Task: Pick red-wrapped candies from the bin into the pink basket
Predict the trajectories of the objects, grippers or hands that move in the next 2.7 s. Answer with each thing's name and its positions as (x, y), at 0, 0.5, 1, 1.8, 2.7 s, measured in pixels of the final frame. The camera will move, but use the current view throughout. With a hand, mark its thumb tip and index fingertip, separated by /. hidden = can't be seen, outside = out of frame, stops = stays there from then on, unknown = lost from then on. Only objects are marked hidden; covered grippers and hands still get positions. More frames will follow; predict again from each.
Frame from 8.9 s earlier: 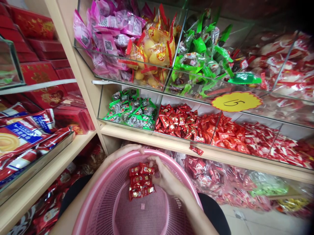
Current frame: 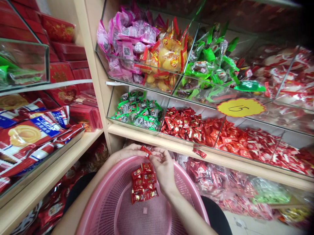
red-wrapped candy: (146, 151) (148, 153) (161, 159) (165, 161) (145, 171)
left hand: (145, 155)/(151, 155) (143, 153)/(151, 155) (147, 148)/(146, 152) (144, 144)/(147, 146) (145, 146)/(147, 151)
right hand: (151, 155)/(155, 151) (155, 156)/(160, 152) (171, 164)/(174, 157) (176, 168)/(178, 160) (145, 178)/(144, 168)

